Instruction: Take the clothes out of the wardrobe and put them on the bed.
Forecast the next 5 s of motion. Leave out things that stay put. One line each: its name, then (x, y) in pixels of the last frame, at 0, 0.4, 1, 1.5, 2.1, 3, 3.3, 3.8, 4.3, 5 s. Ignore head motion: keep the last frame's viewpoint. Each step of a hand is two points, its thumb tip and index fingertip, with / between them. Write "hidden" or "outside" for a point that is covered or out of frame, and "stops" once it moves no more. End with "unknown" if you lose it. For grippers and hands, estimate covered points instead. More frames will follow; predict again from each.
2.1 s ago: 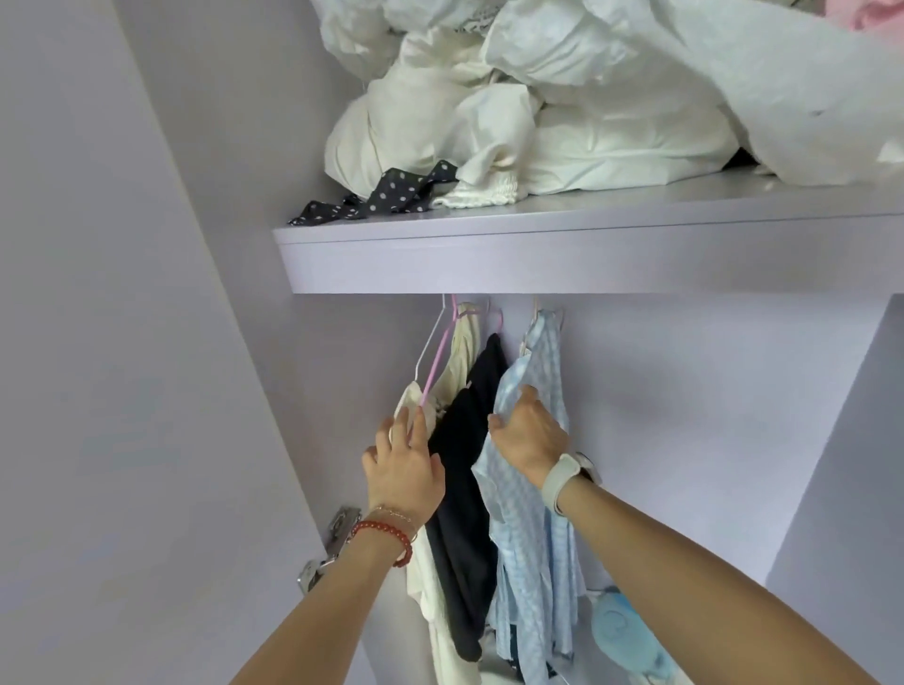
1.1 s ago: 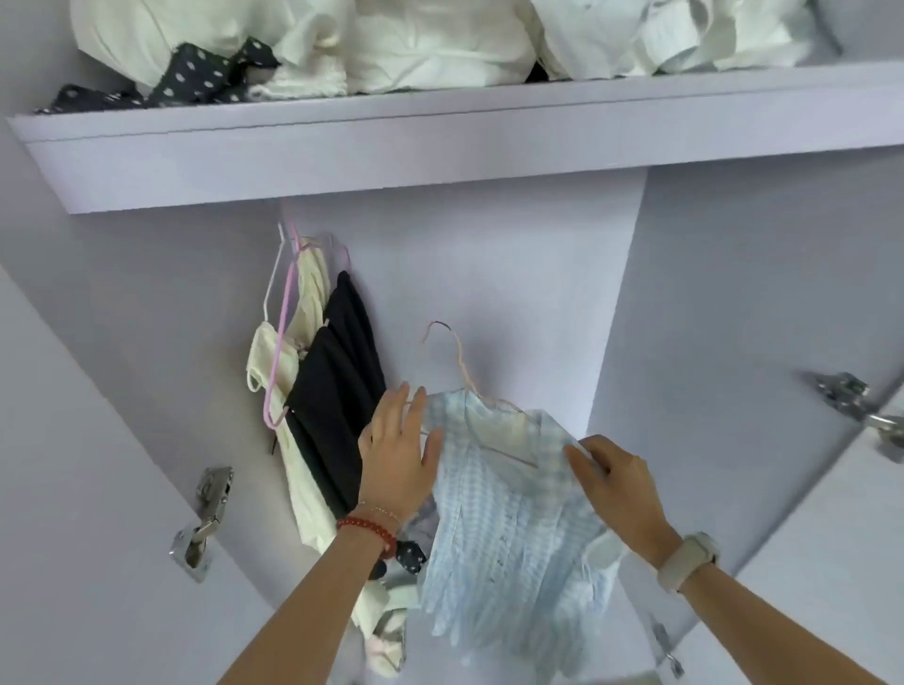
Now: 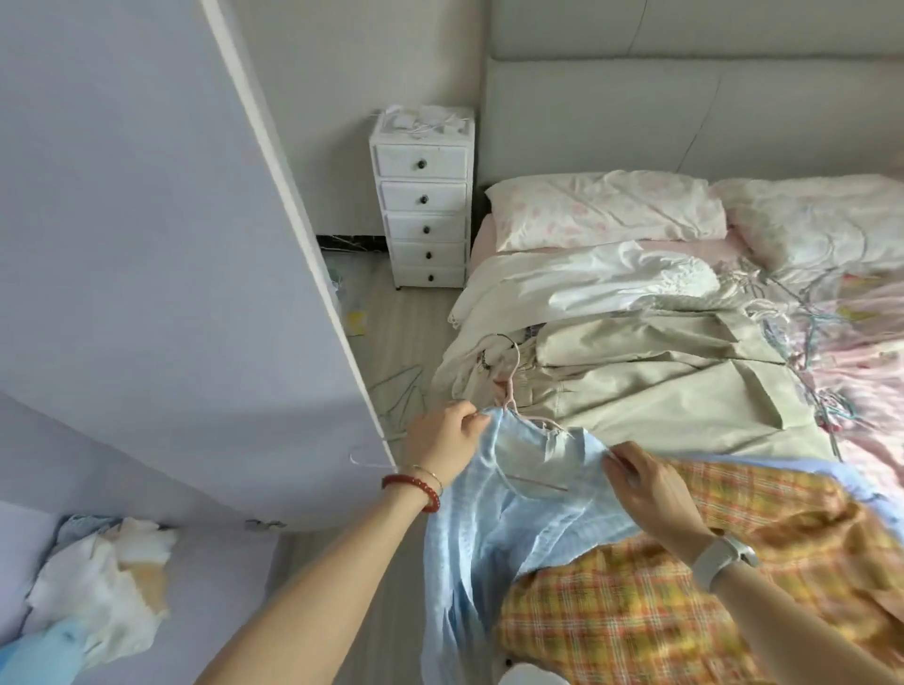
light blue checked dress on hanger: (494, 523) (519, 439) (499, 297) (596, 283) (570, 328) (543, 300) stops
left hand: (485, 410)/(471, 436) (511, 275)/(505, 277) (541, 102)/(537, 86) (647, 199)/(646, 183) (652, 287)/(655, 276) (513, 375)/(505, 351) (340, 553)/(312, 528) outside unknown
right hand: (605, 459)/(608, 470) (597, 341)/(614, 356) (598, 165)/(602, 181) (746, 196)/(740, 204) (762, 282)/(763, 290) (556, 359)/(552, 341) (413, 488)/(395, 469) outside unknown

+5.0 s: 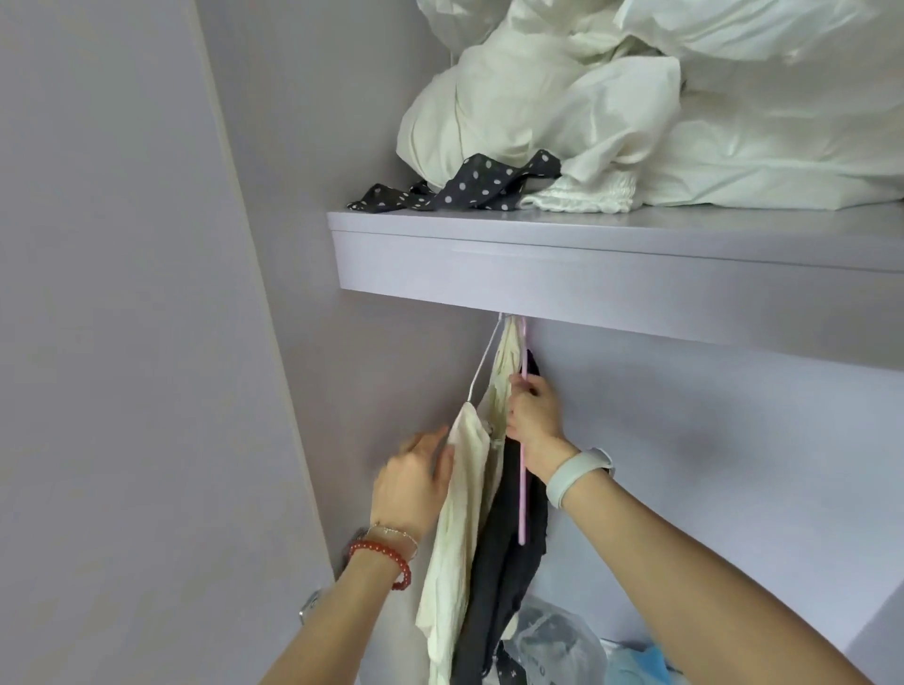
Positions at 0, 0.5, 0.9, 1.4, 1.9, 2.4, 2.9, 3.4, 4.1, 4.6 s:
black skirt on pink hanger: (506, 530) (554, 490) (601, 513) outside outside hidden hidden hidden hidden hidden
cream dress with black bows on hanger: (459, 508) (486, 501) (499, 526) (502, 580) stops
left hand: (445, 441)/(445, 422) (464, 448)/(470, 436) (474, 456)/(475, 438) (567, 568)/(567, 528) outside unknown
right hand: (514, 380)/(503, 378) (602, 400)/(583, 394) (670, 400)/(645, 410) (734, 646)/outside outside unknown

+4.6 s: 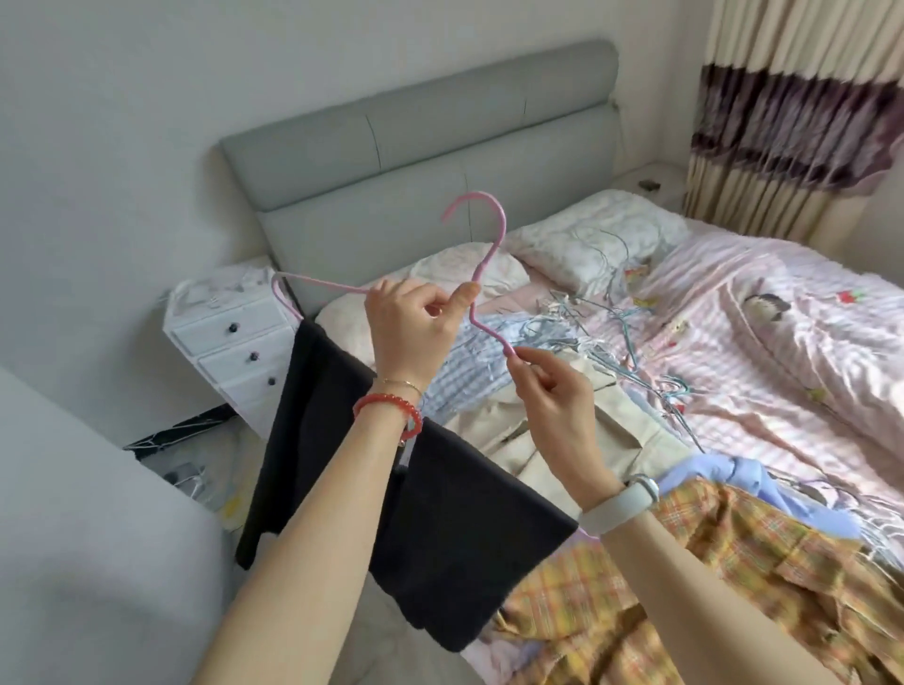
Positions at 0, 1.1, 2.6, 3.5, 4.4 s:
black skirt on pink hanger: (417, 494) (537, 451) stops
left hand: (476, 281)/(454, 317) (525, 418)/(515, 391) unknown
right hand: (511, 355)/(503, 353) (609, 392)/(611, 370) unknown

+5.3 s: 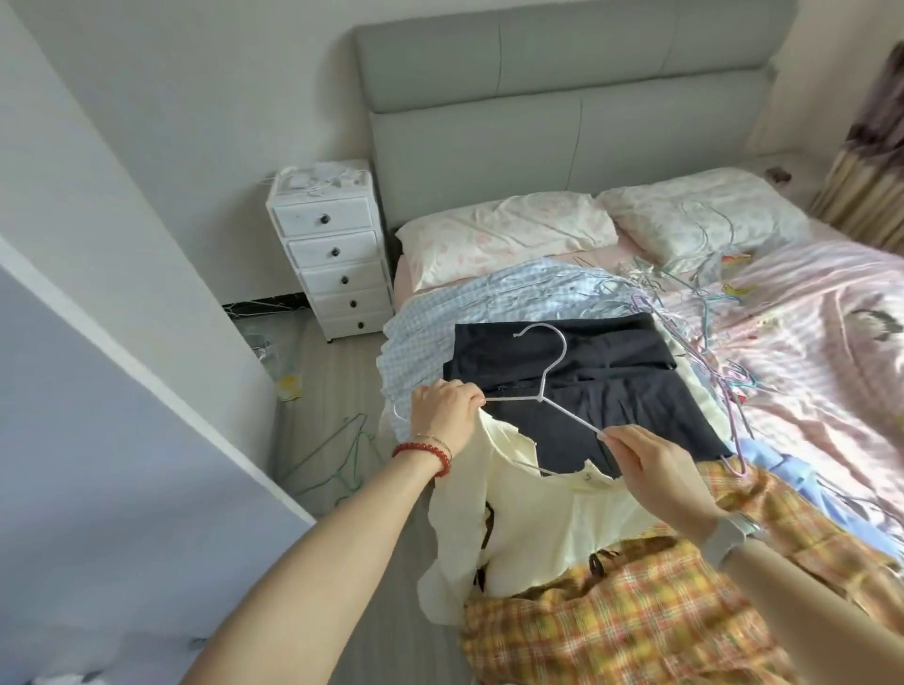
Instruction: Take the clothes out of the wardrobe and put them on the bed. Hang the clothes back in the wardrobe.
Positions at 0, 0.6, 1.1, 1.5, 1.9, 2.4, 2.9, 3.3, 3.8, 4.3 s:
cream dress with black bows on hanger: (523, 516) (407, 428) (408, 267) (518, 248) (514, 314) (506, 311) stops
left hand: (473, 388)/(481, 397) (316, 273)/(309, 260) (438, 111)/(426, 70) (580, 181)/(581, 154) (575, 315)/(573, 310) (560, 291)/(562, 283) (462, 376)/(462, 366) (467, 505)/(473, 488) outside outside
right hand: (610, 439)/(601, 436) (417, 295)/(412, 298) (503, 140)/(495, 144) (668, 174)/(661, 178) (680, 286)/(671, 287) (651, 287)/(659, 281) (510, 389)/(506, 380) (528, 526)/(532, 506) outside outside

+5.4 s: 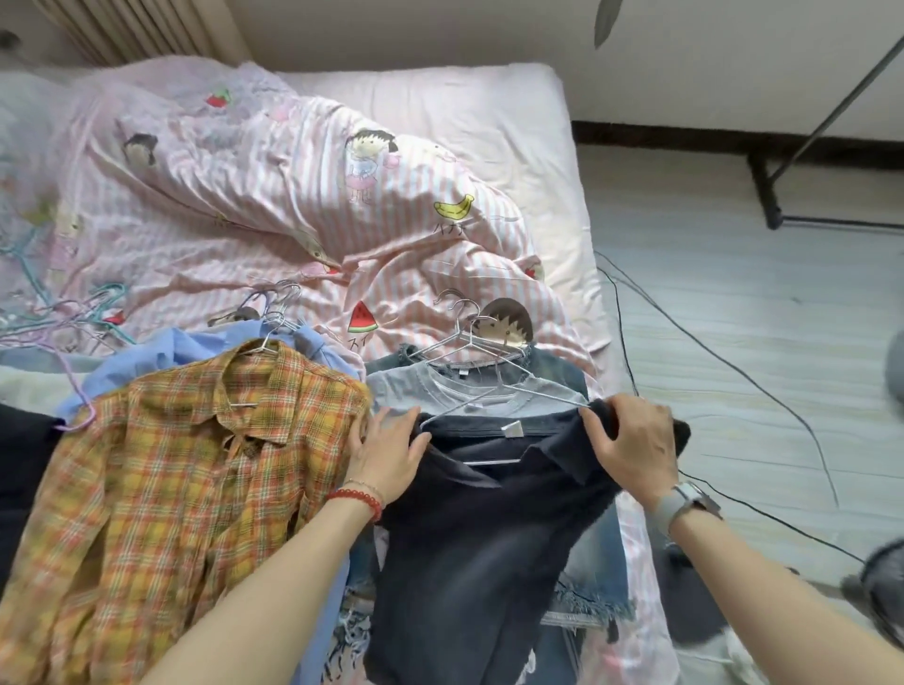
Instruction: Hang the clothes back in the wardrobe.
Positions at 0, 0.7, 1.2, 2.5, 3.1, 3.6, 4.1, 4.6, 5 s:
black polo shirt on hanger: (487, 537) outside outside hidden hidden hidden hidden hidden hidden
grey dog-print T-shirt on hanger: (452, 393) (452, 393) (452, 393) (452, 393) (452, 393) (452, 393) (452, 393) (452, 393) (467, 496)
left hand: (422, 428)/(415, 407) outside unknown
right hand: (584, 411)/(605, 423) (71, 547)/(107, 521) outside unknown

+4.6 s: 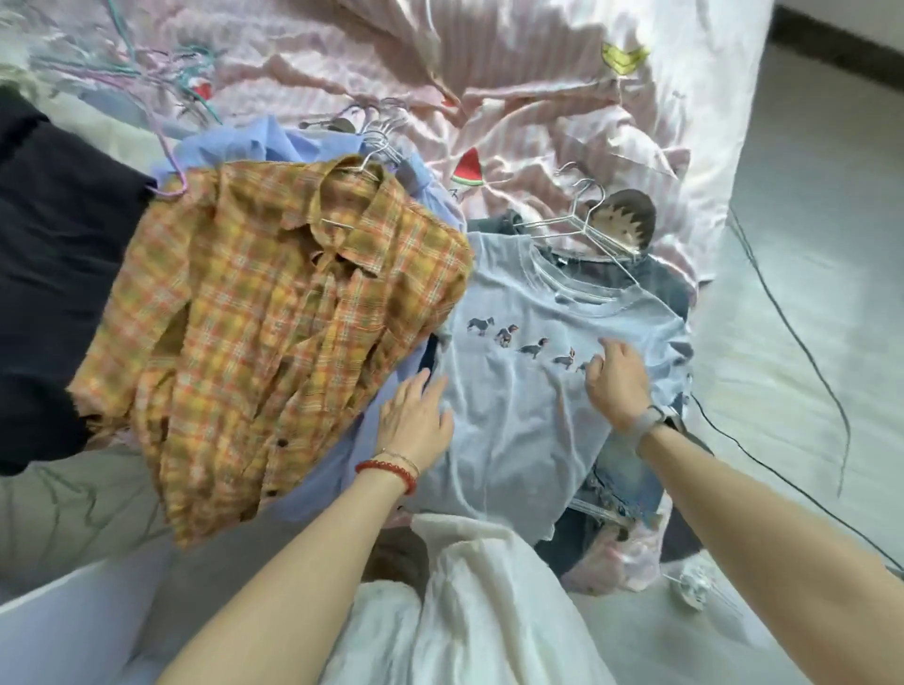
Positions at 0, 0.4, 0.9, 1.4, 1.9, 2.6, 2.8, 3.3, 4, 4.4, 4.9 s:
grey dog-print T-shirt on hanger: (530, 381) (527, 383) (534, 416) (541, 453) (347, 503) outside outside outside hidden hidden hidden
left hand: (445, 402)/(439, 366) (482, 406)/(483, 372) (529, 308)/(533, 263) (522, 385)/(501, 407) (140, 566)/(151, 572) outside unknown
right hand: (599, 357)/(603, 340) (636, 299)/(640, 291) (663, 378)/(663, 397) (666, 379)/(662, 383) (371, 408)/(375, 399) outside outside unknown

